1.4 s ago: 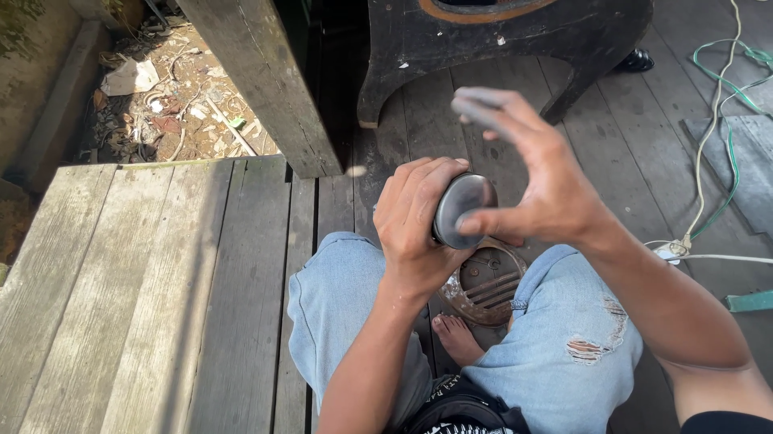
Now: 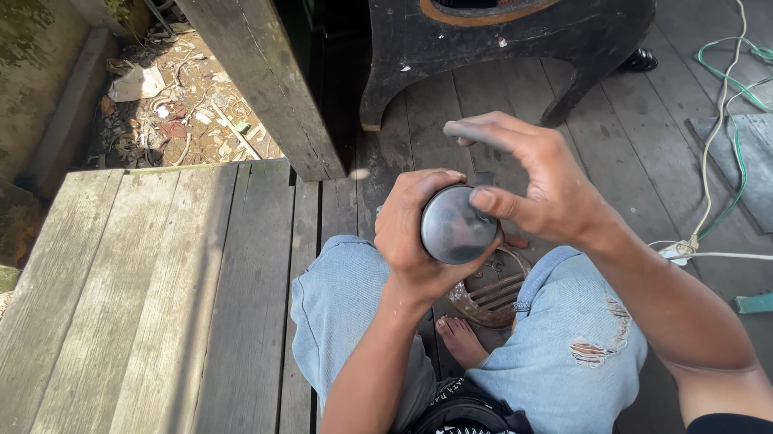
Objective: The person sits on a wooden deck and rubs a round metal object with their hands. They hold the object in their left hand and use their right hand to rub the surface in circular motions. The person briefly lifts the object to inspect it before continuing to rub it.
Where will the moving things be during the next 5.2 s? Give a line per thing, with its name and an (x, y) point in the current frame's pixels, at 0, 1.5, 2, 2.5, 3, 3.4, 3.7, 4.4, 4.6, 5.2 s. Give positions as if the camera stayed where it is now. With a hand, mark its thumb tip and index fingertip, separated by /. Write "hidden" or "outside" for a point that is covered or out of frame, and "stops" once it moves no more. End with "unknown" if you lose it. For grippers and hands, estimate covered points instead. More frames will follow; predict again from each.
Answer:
round silver metal piston: (459, 224) (469, 231) (454, 225) (437, 210) (437, 211) (440, 212) (443, 215) (454, 220) (459, 224) (463, 227)
small dark sandpaper piece: (482, 184) (482, 197) (474, 224) (450, 190) (451, 201) (448, 226) (457, 217) (459, 234) (473, 215) (452, 245)
left hand: (499, 221)/(454, 177) (515, 235)/(466, 184) (503, 243)/(459, 180) (481, 224)/(435, 165) (483, 224)/(437, 167) (485, 223)/(442, 170) (487, 232)/(445, 171) (493, 227)/(454, 176) (495, 232)/(453, 177) (506, 230)/(464, 182)
right hand: (478, 206)/(451, 134) (475, 223)/(492, 114) (474, 257)/(457, 219) (475, 296)/(436, 197) (477, 294)/(440, 223) (474, 316)/(433, 252) (466, 288)/(441, 243) (467, 298)/(440, 257) (491, 288)/(454, 232) (461, 311)/(442, 273)

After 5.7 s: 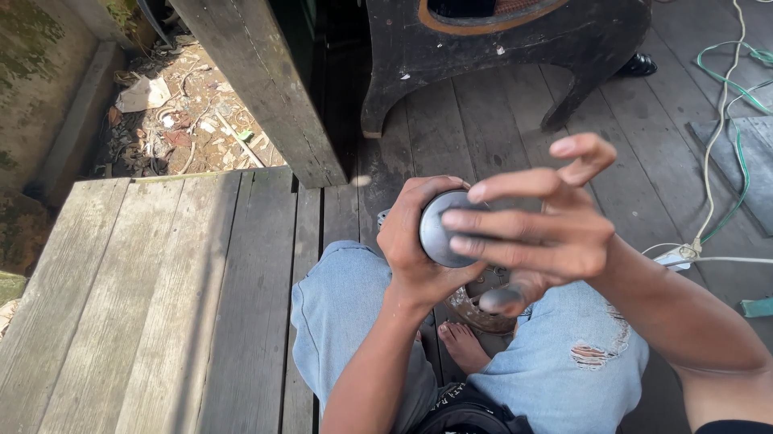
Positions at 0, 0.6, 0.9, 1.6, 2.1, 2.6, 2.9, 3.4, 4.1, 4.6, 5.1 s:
round silver metal piston: (457, 228) (452, 225) (447, 225) (447, 226) (446, 224) (445, 223) (441, 224) (439, 221) stops
small dark sandpaper piece: (464, 234) (448, 239) (446, 236) (470, 225) (476, 215) (473, 212) (468, 218) (468, 218) (456, 234) (461, 232) (464, 229)
left hand: (491, 237)/(454, 184) (491, 230)/(449, 181) (484, 231)/(447, 181) (489, 235)/(446, 180) (488, 236)/(444, 178) (489, 237)/(443, 178) (485, 236)/(439, 178) stops
right hand: (479, 307)/(449, 258) (487, 329)/(449, 265) (488, 327)/(444, 265) (502, 309)/(456, 237) (509, 298)/(459, 227) (491, 286)/(455, 225) (495, 299)/(449, 233) (504, 302)/(453, 232) (478, 304)/(443, 255) (485, 312)/(447, 256) (492, 310)/(450, 248)

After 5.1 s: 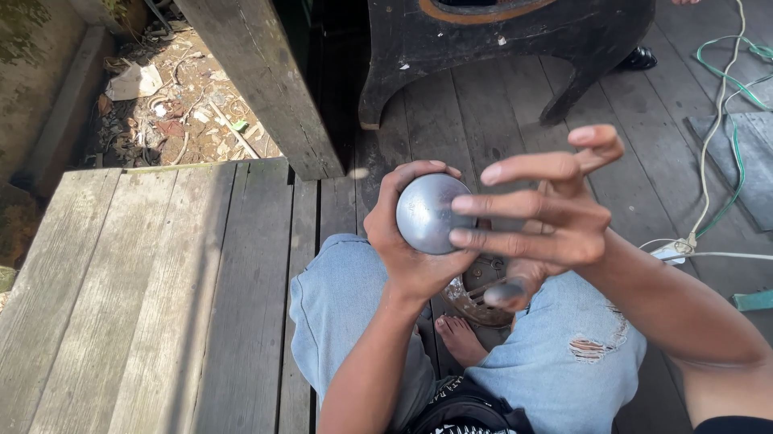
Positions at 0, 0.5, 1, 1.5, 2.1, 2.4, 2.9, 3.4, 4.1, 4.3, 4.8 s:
round silver metal piston: (435, 213) (436, 219) (454, 227) (460, 227) (452, 220) (438, 211) (431, 206) (437, 206) (458, 204) (454, 198) (438, 194)
small dark sandpaper piece: (466, 222) (471, 214) (469, 220) (469, 220) (463, 216) (463, 207) (465, 204) (464, 206) (442, 206) (442, 205) (437, 216)
left hand: (483, 234)/(438, 167) (485, 232)/(433, 170) (495, 227)/(451, 179) (494, 221)/(459, 182) (488, 228)/(448, 175) (483, 217)/(433, 167) (479, 215)/(425, 161) (481, 218)/(434, 165) (474, 225)/(451, 167) (479, 220)/(443, 165) (472, 213)/(425, 161)
right hand: (493, 305)/(451, 242) (491, 296)/(454, 230) (502, 303)/(453, 236) (502, 304)/(453, 235) (493, 304)/(445, 232) (488, 294)/(447, 221) (483, 288)/(449, 219) (490, 305)/(450, 219) (464, 302)/(428, 223) (467, 306)/(430, 226) (459, 306)/(425, 231)

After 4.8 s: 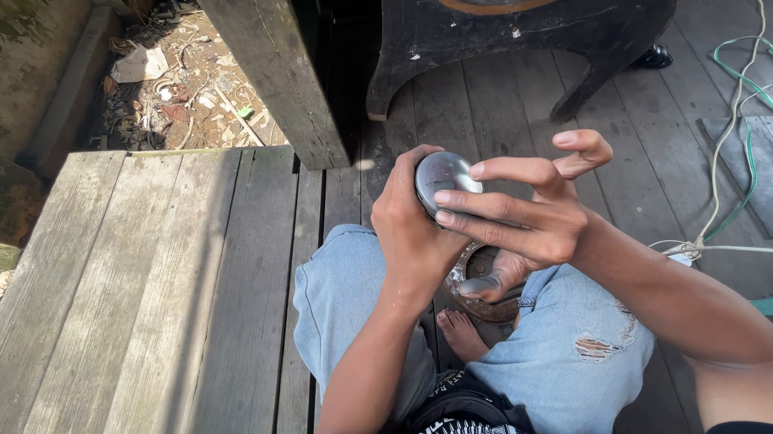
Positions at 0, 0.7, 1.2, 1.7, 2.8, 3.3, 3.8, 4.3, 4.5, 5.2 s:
round silver metal piston: (448, 187) (443, 184) (437, 182) (457, 190) (464, 194) (442, 186) (465, 196) (463, 195) (459, 193) (469, 207)
small dark sandpaper piece: (447, 209) (452, 199) (450, 194) (450, 194) (449, 195) (455, 193) (449, 195) (458, 197) (458, 195) (488, 189)
left hand: (482, 207)/(436, 152) (473, 204)/(434, 150) (465, 199)/(430, 152) (486, 216)/(452, 160) (494, 219)/(463, 164) (472, 207)/(440, 158) (500, 221)/(469, 168) (496, 223)/(452, 162) (495, 219)/(453, 161) (510, 220)/(464, 162)
right hand: (467, 301)/(433, 224) (477, 288)/(443, 212) (472, 286)/(441, 206) (474, 288)/(440, 203) (475, 288)/(442, 203) (484, 288)/(449, 203) (477, 289)/(442, 205) (498, 298)/(454, 209) (492, 290)/(452, 203) (542, 281)/(475, 192)

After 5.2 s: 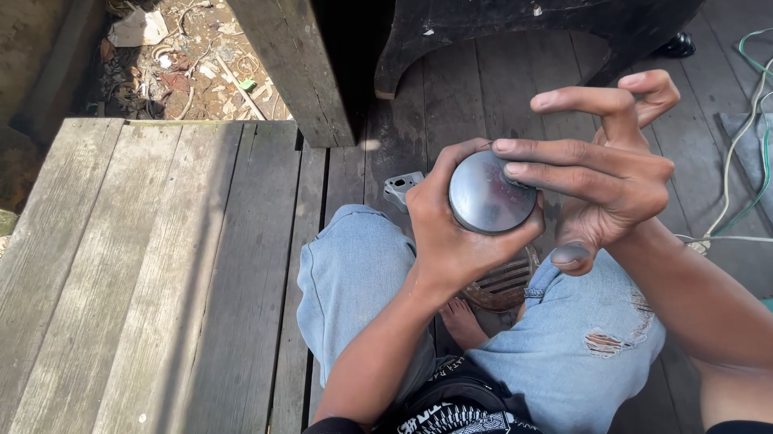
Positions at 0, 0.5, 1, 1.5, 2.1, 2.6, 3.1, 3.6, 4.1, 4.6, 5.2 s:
round silver metal piston: (492, 192) (491, 194) (500, 199) (504, 203) (499, 202) (504, 206) (505, 207) (508, 207) (516, 222) (548, 261) (542, 261)
small dark sandpaper piece: (516, 172) (506, 214) (497, 212) (495, 215) (507, 215) (516, 214) (523, 194) (528, 183) (520, 209) (556, 240) (539, 270)
left hand: (534, 207)/(491, 142) (529, 221)/(497, 150) (539, 221)/(506, 156) (545, 221)/(510, 162) (531, 225)/(505, 158) (539, 226)/(507, 161) (544, 221)/(506, 156) (545, 220)/(508, 158) (549, 239)/(521, 176) (571, 278)/(552, 218) (565, 278)/(550, 217)
right hand: (570, 272)/(499, 175) (542, 322)/(487, 237) (523, 325)/(477, 234) (508, 320)/(476, 238) (523, 312)/(484, 235) (530, 319)/(495, 230) (541, 298)/(503, 205) (554, 280)/(511, 194) (520, 314)/(505, 223) (566, 335)/(538, 248) (543, 348)/(517, 282)

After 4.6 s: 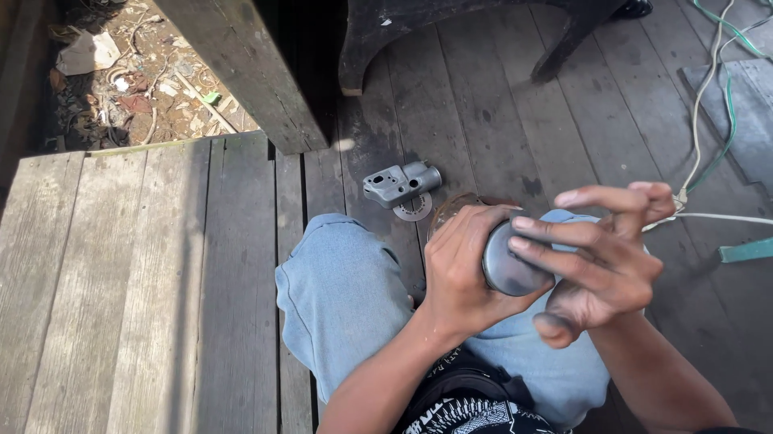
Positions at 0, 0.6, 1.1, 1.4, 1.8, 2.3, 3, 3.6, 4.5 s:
round silver metal piston: (519, 257) (513, 257) (495, 247) stops
small dark sandpaper piece: (523, 236) (511, 267) (514, 260) (512, 266) (517, 243) (525, 237) (522, 227) (527, 227) (518, 241)
left hand: (544, 270)/(517, 214) (539, 271)/(515, 213) (528, 271)/(503, 205) (534, 266)/(501, 202) (533, 267)/(504, 206) (528, 264)/(497, 201) (527, 263)/(495, 201) (534, 263)/(501, 206) (528, 268)/(500, 207)
right hand: (542, 333)/(507, 245) (522, 348)/(492, 282) (524, 336)/(493, 272) (529, 328)/(497, 269) (531, 319)/(502, 258) (536, 312)/(511, 248) (533, 292)/(506, 243) (539, 297)/(515, 236) (535, 299)/(502, 255)

